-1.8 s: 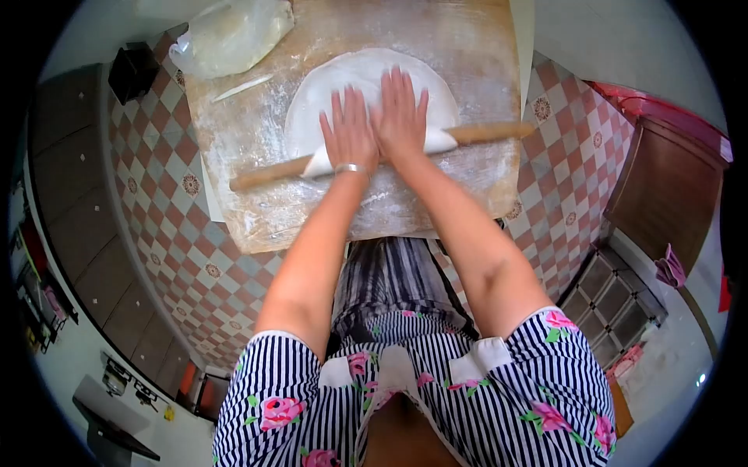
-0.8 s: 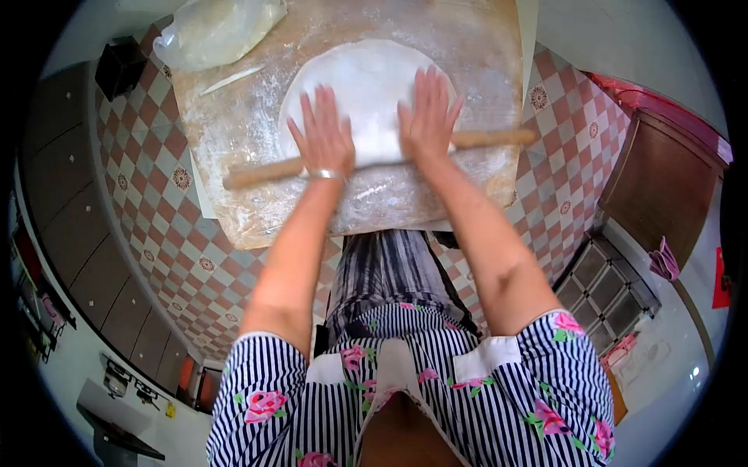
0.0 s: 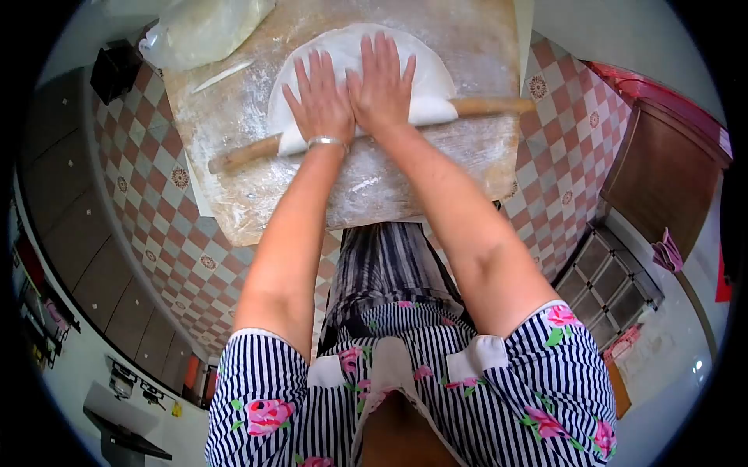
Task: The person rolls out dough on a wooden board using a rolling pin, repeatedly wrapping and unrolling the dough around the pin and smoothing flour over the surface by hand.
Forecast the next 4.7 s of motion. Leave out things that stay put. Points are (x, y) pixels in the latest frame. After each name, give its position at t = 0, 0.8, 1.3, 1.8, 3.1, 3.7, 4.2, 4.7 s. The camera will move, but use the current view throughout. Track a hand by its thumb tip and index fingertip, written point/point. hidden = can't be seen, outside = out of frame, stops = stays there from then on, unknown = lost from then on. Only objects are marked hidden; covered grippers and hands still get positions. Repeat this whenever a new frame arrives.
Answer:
long wooden rolling pin: (369, 121) (373, 156) (369, 131) (377, 153) (368, 126) (372, 122) (371, 175) (368, 129)
round white dough sheet: (361, 86) (361, 102) (359, 89) (361, 98) (358, 85) (356, 83) (362, 118) (364, 98)
left hand: (344, 85)/(325, 58) (338, 143)/(322, 115) (299, 104)/(273, 78) (355, 143)/(338, 119) (334, 94)/(310, 68) (300, 110)/(268, 87) (342, 189)/(337, 162) (348, 94)/(333, 65)
right hand: (349, 89)/(366, 51) (389, 127)/(404, 91) (414, 94)/(434, 58) (361, 135)/(376, 100) (338, 87)/(353, 46) (421, 64)/(446, 37) (394, 182)/(388, 152) (349, 87)/(367, 46)

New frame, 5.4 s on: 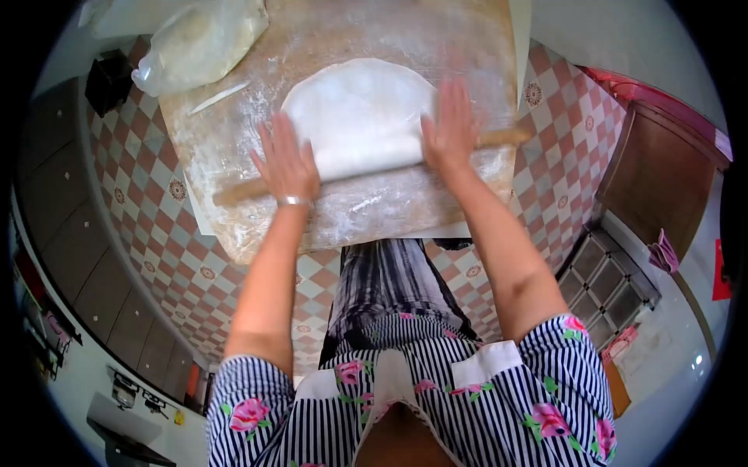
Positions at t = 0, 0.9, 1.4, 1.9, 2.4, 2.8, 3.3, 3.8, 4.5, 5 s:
long wooden rolling pin: (370, 158) (369, 142) (359, 126) (370, 139) (361, 117) (373, 182) (372, 157) (371, 155) (366, 140) (377, 158)
round white dough sheet: (361, 119) (358, 110) (351, 103) (357, 109) (351, 97) (368, 149) (366, 145) (361, 137) (360, 133) (369, 135)
right hand: (423, 116)/(446, 82) (406, 98)/(430, 61) (433, 59)/(457, 31) (385, 97)/(404, 58) (397, 72)/(406, 31) (422, 183)/(411, 157) (350, 123)/(369, 84) (404, 117)/(431, 81) (349, 98)/(372, 61) (444, 110)/(465, 83)

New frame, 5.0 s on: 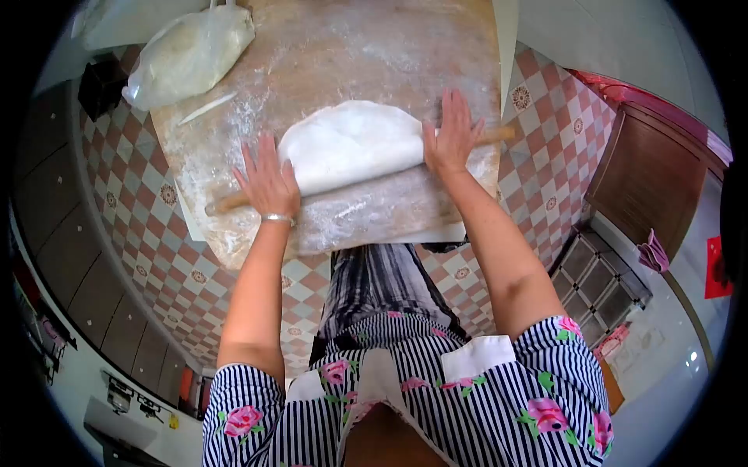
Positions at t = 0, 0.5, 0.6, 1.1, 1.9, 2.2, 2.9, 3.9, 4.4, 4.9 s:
long wooden rolling pin: (360, 167) (351, 149) (358, 164) (350, 153) (346, 137) (349, 139) (350, 165) (357, 152) (362, 172) (354, 158)
round white dough sheet: (353, 145) (343, 136) (349, 148) (342, 138) (338, 134) (343, 130) (347, 146) (352, 151) (355, 164) (351, 157)
left hand: (282, 158)/(262, 131) (258, 122)/(235, 104) (331, 151)/(312, 128) (273, 132)/(251, 105) (318, 107)/(298, 79) (281, 117)/(258, 89) (304, 192)/(307, 156) (305, 131)/(286, 98) (289, 170)/(270, 138) (262, 172)/(245, 151)
right hand: (426, 119)/(447, 91) (405, 86)/(436, 59) (343, 132)/(363, 96) (396, 94)/(419, 60) (325, 93)/(344, 52) (390, 85)/(412, 49) (397, 172)/(392, 135) (373, 101)/(404, 61) (414, 128)/(438, 93) (430, 122)/(438, 116)

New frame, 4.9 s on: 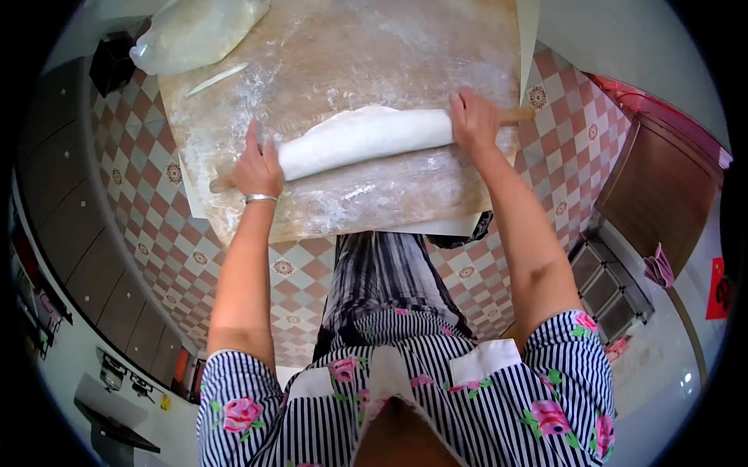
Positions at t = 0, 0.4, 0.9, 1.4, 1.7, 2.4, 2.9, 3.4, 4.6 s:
long wooden rolling pin: (369, 137) (366, 130) (370, 103) (368, 107) (369, 107) (368, 109) (364, 105) (366, 135) (368, 116)
round white dough sheet: (366, 135) (365, 129) (368, 102) (366, 105) (367, 107) (365, 108) (360, 104) (366, 116) (363, 109)
left hand: (270, 146)/(254, 123) (313, 108)/(298, 84) (321, 79)/(301, 45) (291, 105)/(274, 73) (276, 106)/(268, 96) (343, 73)/(331, 45) (277, 101)/(268, 75) (283, 123)/(266, 101) (291, 102)/(268, 65)
right hand: (450, 107)/(458, 101) (404, 94)/(431, 72) (419, 68)/(450, 38) (445, 72)/(470, 49) (450, 78)/(458, 78) (373, 66)/(401, 30) (428, 67)/(450, 42) (455, 105)/(465, 96) (430, 71)/(459, 41)

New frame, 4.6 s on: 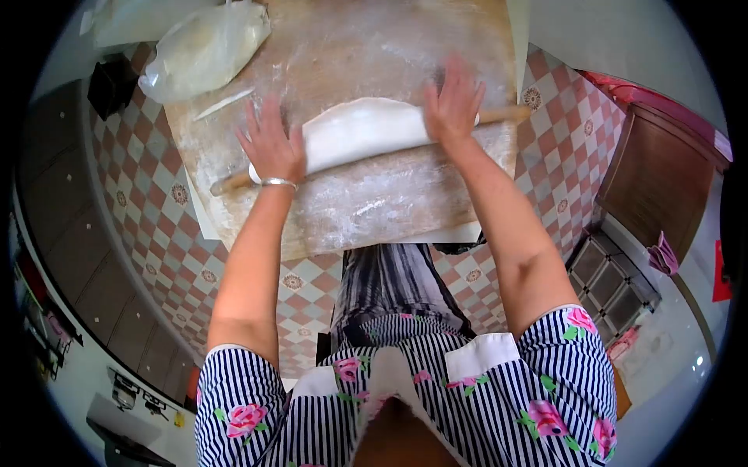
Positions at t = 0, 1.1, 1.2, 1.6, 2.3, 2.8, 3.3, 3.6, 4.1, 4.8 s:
long wooden rolling pin: (369, 138) (365, 141) (359, 122) (366, 120) (362, 112) (364, 140) (373, 157) (372, 140) (367, 137) (361, 117)
round white dough sheet: (363, 131) (360, 136) (356, 122) (362, 121) (360, 114) (362, 138) (366, 156) (364, 141) (362, 138) (357, 119)
left hand: (295, 128)/(272, 93) (349, 123)/(331, 98) (340, 96)/(320, 68) (309, 108)/(289, 76) (267, 125)/(248, 94) (265, 151)/(257, 140) (347, 136)/(332, 110) (319, 132)/(296, 101) (290, 141)/(265, 110) (340, 96)/(328, 66)
right hand: (424, 90)/(450, 58) (355, 112)/(381, 79) (349, 77)/(371, 38) (411, 71)/(437, 38) (432, 63)/(450, 39) (448, 93)/(456, 92) (357, 127)/(378, 89) (388, 102)/(415, 64) (429, 90)/(453, 59) (346, 85)/(367, 44)

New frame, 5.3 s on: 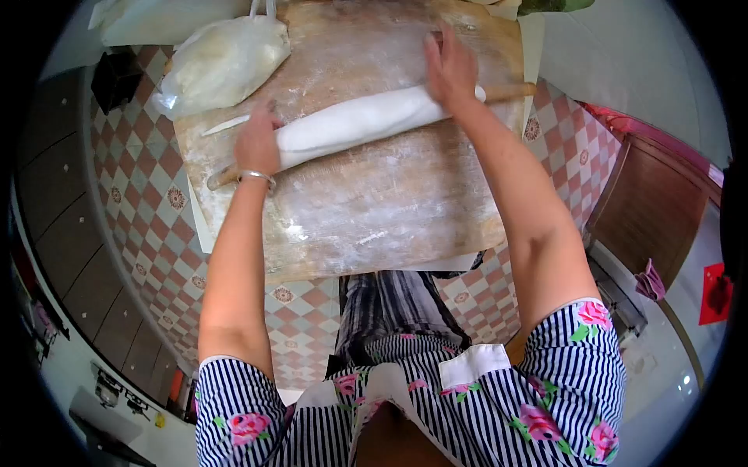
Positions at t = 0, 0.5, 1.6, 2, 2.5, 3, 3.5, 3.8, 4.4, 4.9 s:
long wooden rolling pin: (368, 119) (357, 130) (427, 250) (458, 126) (454, 102) (445, 104) (449, 108) stops
round white dough sheet: (367, 119) (357, 106) (355, 157) (377, 150) stops
left hand: (276, 121)/(274, 105) (288, 112)/(283, 104) (255, 137)/(253, 136) (309, 212)/(310, 212) (228, 97)/(226, 84) (197, 74)/(188, 70) (181, 43)/(184, 45) (304, 117)/(312, 111) (316, 113)/(322, 105) (223, 74)/(202, 68)
right hand: (421, 46)/(437, 26) (372, 146)/(370, 101) (470, 268)/(473, 252) (484, 201)/(496, 190) (472, 177)/(485, 170) (467, 178)/(479, 170) (467, 176)/(482, 169) stops

